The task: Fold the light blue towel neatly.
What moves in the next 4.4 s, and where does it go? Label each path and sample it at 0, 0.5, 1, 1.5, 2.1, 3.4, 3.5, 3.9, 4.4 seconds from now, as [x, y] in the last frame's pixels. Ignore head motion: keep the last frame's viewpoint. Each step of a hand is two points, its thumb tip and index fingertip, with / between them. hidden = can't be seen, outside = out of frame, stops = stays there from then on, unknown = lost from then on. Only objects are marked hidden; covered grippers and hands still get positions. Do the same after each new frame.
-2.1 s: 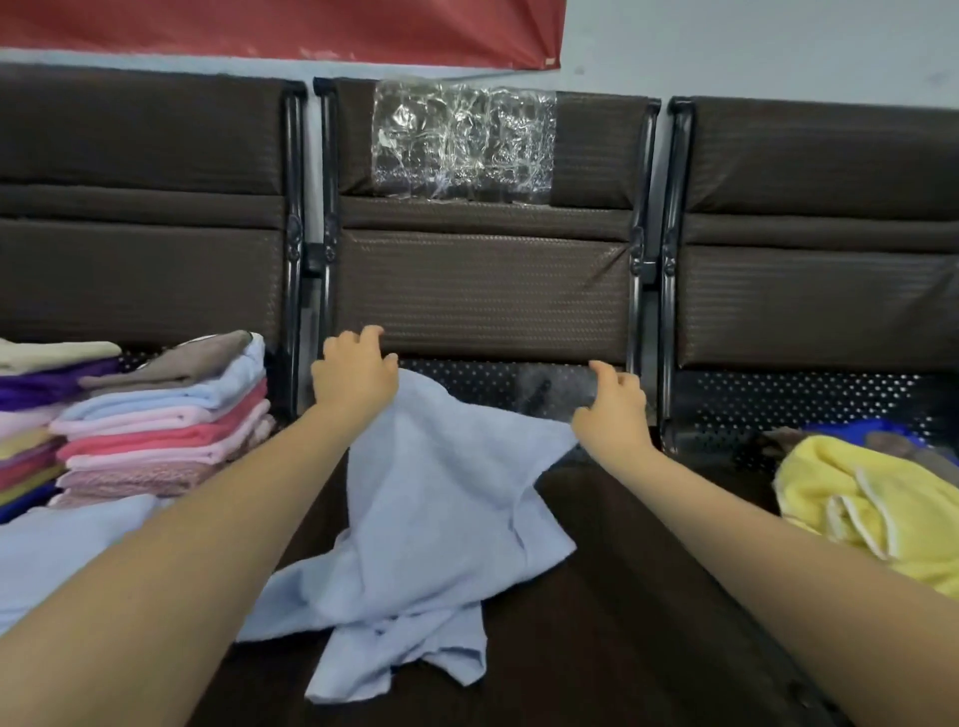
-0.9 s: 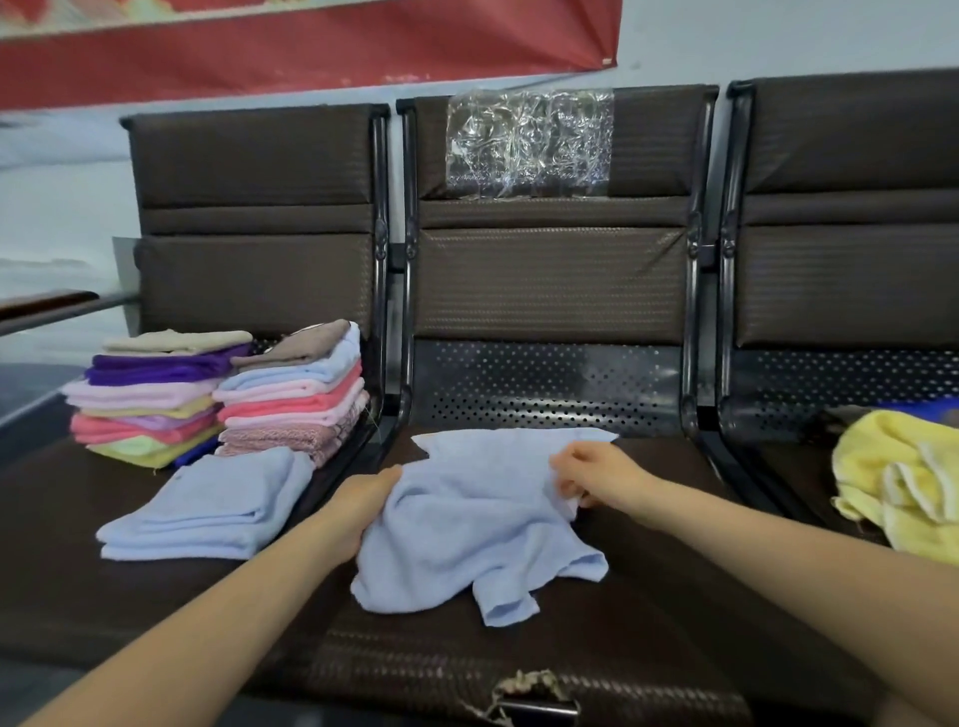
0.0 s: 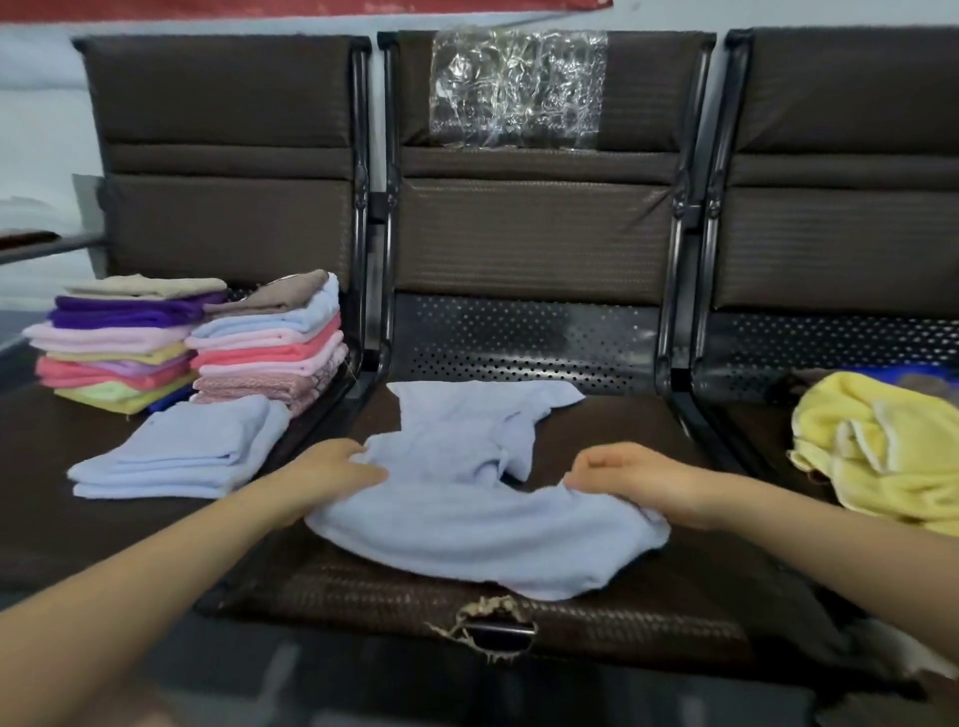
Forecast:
light blue towel: [477, 492] [467, 517] [469, 503] [509, 492] [501, 455] [504, 452] [504, 449] [491, 443] [483, 433]
left hand: [382, 465]/[368, 466] [378, 449]/[358, 459] [346, 422]/[349, 425] [439, 422]/[432, 420] [447, 441]/[458, 456] [478, 470]/[478, 467] [470, 455]/[472, 471] [436, 361]/[416, 390] [392, 373]/[376, 377]
right hand: [562, 485]/[585, 502] [493, 450]/[520, 482] [554, 390]/[544, 391] [590, 398]/[593, 412] [524, 428]/[530, 437] [522, 426]/[557, 435] [519, 420]/[554, 431] [551, 417]/[576, 433] [576, 401]/[583, 418]

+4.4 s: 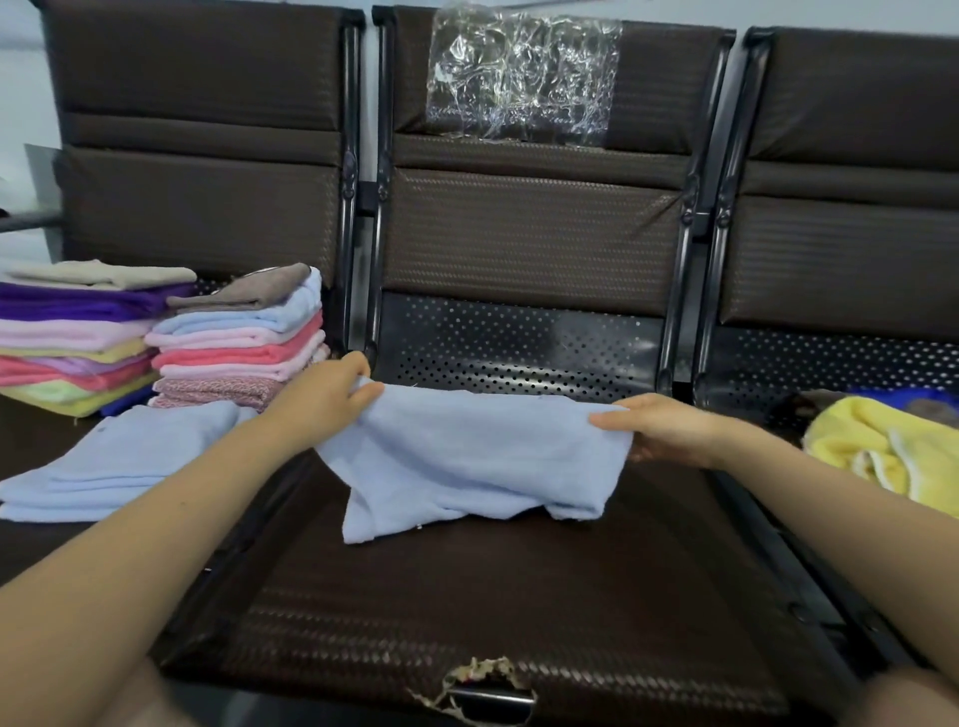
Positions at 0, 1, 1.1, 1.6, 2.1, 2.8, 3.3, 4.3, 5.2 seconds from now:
light blue towel: [477, 454] [490, 578] [500, 564] [500, 512] [490, 517] [491, 496] [534, 279] [509, 545] [491, 546]
left hand: [377, 384]/[359, 388] [415, 487]/[397, 513] [408, 446]/[402, 468] [410, 438]/[398, 440] [383, 441]/[387, 441] [410, 410]/[412, 414] [335, 137]/[345, 129] [381, 402]/[396, 382] [392, 464]/[372, 436]
right hand: [581, 424]/[586, 441] [563, 477]/[586, 513] [585, 425]/[572, 456] [596, 469]/[605, 473] [594, 470]/[605, 476] [603, 451]/[622, 460] [747, 152]/[749, 178] [636, 403]/[648, 409] [584, 470]/[603, 472]

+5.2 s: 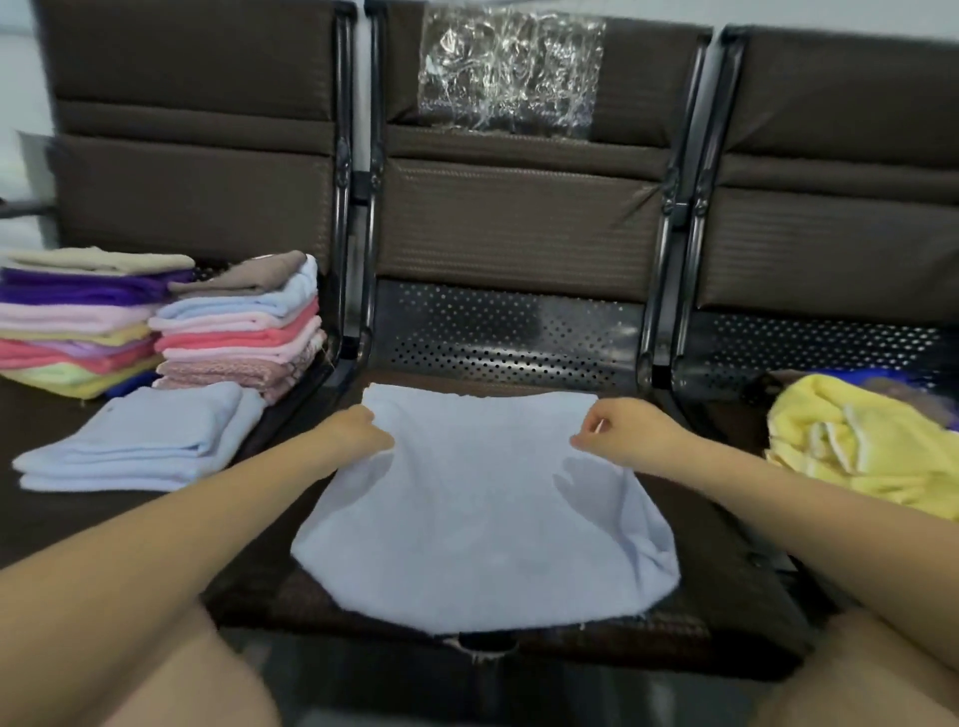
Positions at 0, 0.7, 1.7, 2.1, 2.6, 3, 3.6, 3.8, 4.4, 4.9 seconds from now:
light blue towel: [482, 510] [493, 510] [476, 491] [476, 492] [477, 476] [479, 474] [489, 478] [494, 471] [506, 540] [491, 494]
left hand: [390, 438]/[371, 413] [320, 522]/[317, 467] [462, 608]/[450, 578] [448, 637]/[456, 598] [435, 548]/[429, 548] [481, 552]/[477, 526] [405, 532]/[349, 519] [367, 496]/[320, 507] [356, 459]/[369, 479] [365, 422]/[352, 441]
right hand: [567, 438]/[584, 440] [699, 555]/[725, 578] [486, 572]/[484, 565] [483, 576]/[490, 570] [470, 612]/[477, 550] [502, 519]/[542, 541] [601, 490]/[636, 508] [638, 451]/[627, 461] [643, 459]/[626, 479] [602, 424]/[623, 447]

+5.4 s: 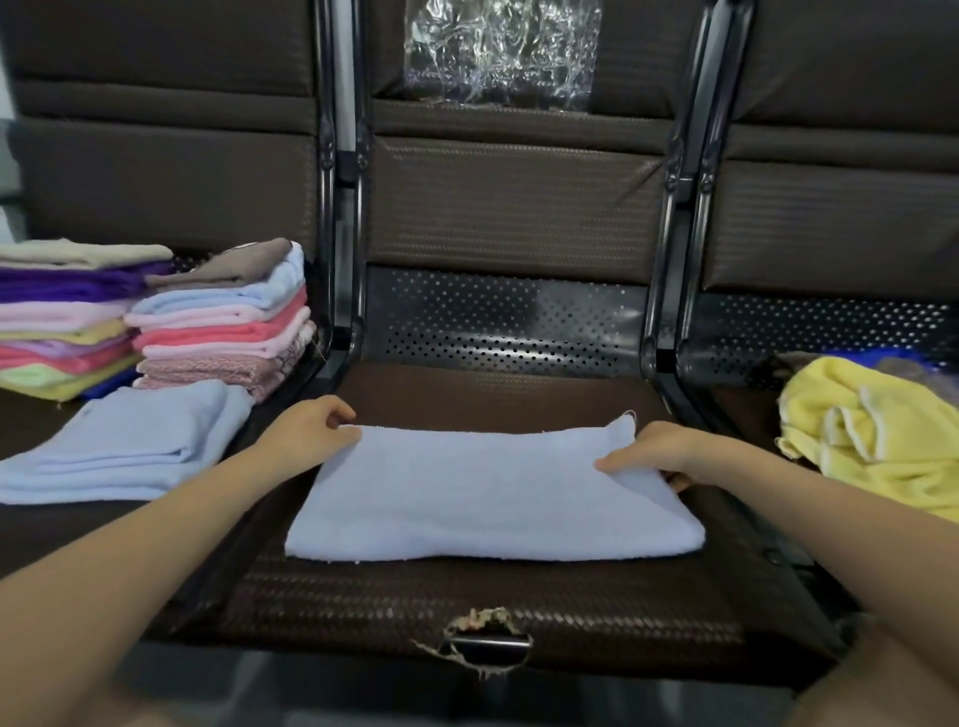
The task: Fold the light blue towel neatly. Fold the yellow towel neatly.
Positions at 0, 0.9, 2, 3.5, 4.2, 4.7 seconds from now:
light blue towel: [491, 495] [385, 511] [275, 418] [123, 406] stops
yellow towel with white trim: [872, 432] [872, 432] [872, 432] [872, 432] [894, 453] [787, 361]
left hand: [358, 429]/[351, 418] [274, 447]/[278, 453] [242, 363]/[241, 368] [672, 363]/[684, 389] [834, 407]/[824, 432] [761, 43]/[789, 98]
right hand: [595, 461]/[620, 463] [367, 435]/[370, 429] [334, 406]/[364, 406] [743, 365]/[739, 383] outside [847, 82]/[780, 118]

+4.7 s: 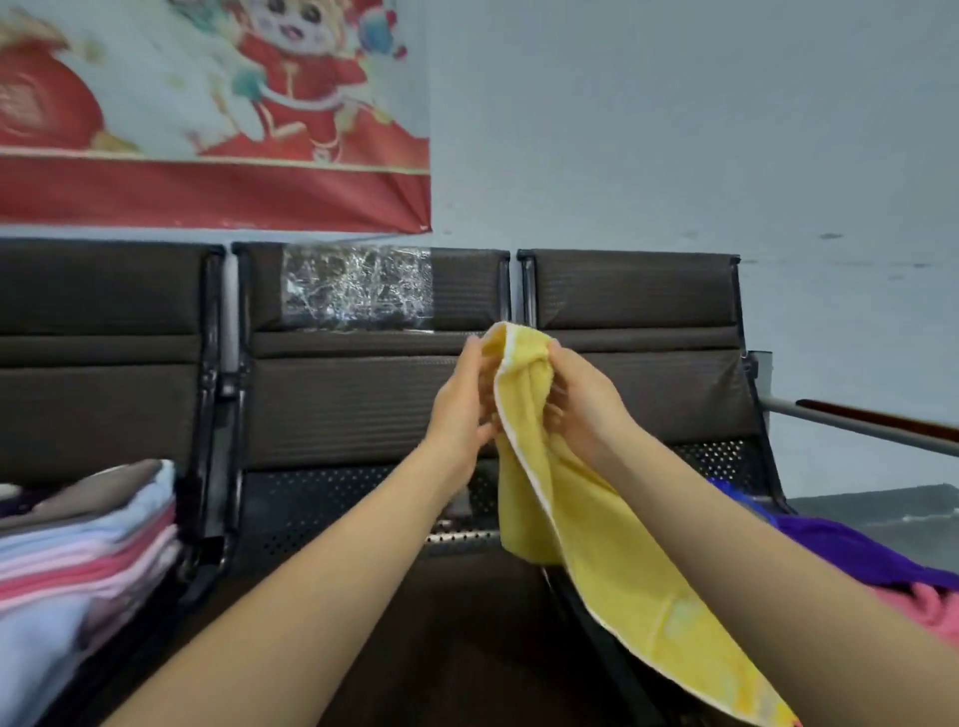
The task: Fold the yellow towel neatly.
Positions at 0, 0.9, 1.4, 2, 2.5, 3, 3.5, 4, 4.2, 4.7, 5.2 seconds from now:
yellow towel with white trim: [592, 525] [334, 687] [341, 702] [333, 693] [325, 667] [357, 664] outside [311, 665] [319, 656] outside outside
left hand: [478, 337]/[514, 357] [205, 571]/[232, 576] [134, 599]/[149, 601] [155, 632]/[156, 651] [123, 596]/[143, 578] [144, 616]/[155, 616] [182, 609]/[193, 604] [184, 510]/[194, 511] [199, 525]/[201, 515] [298, 584]/[305, 581] outside
right hand: [543, 347]/[522, 362] [357, 592]/[365, 593] [393, 656]/[413, 643] outside/[263, 715] [329, 548]/[352, 581] [401, 558]/[417, 581] [389, 681]/[388, 720] [420, 468]/[420, 483] [424, 463]/[430, 470] [371, 609]/[373, 622] outside

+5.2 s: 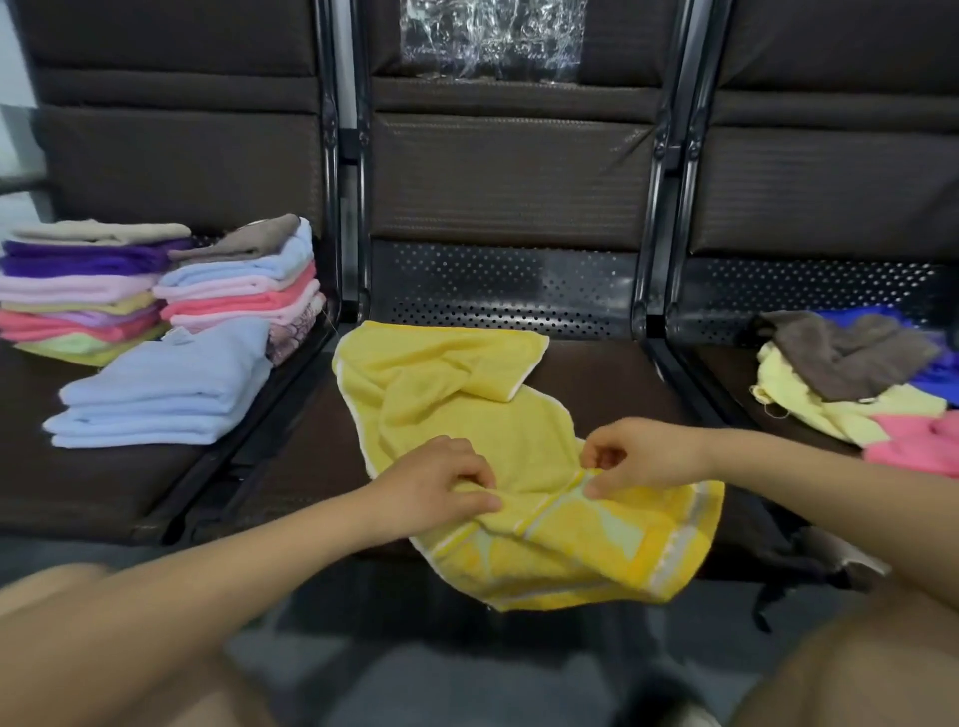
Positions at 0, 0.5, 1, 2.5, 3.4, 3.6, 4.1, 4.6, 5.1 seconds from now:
yellow towel with white trim: [509, 465] [461, 403] [453, 389] [450, 395] [474, 419] [476, 442] [470, 452] stops
left hand: [510, 510]/[496, 500] [439, 393]/[441, 392] [502, 447]/[483, 460] [402, 358]/[381, 385] [388, 287]/[381, 301] [393, 336]/[377, 347] [388, 363]/[380, 372] [396, 353]/[393, 361] [407, 344]/[398, 365]
right hand: [579, 498]/[586, 481] [518, 435]/[507, 398] [513, 431]/[526, 440] [500, 387]/[511, 395] [567, 329]/[568, 345] [559, 369]/[564, 373] [571, 388]/[585, 385] [564, 376]/[573, 384] [574, 389]/[581, 397]

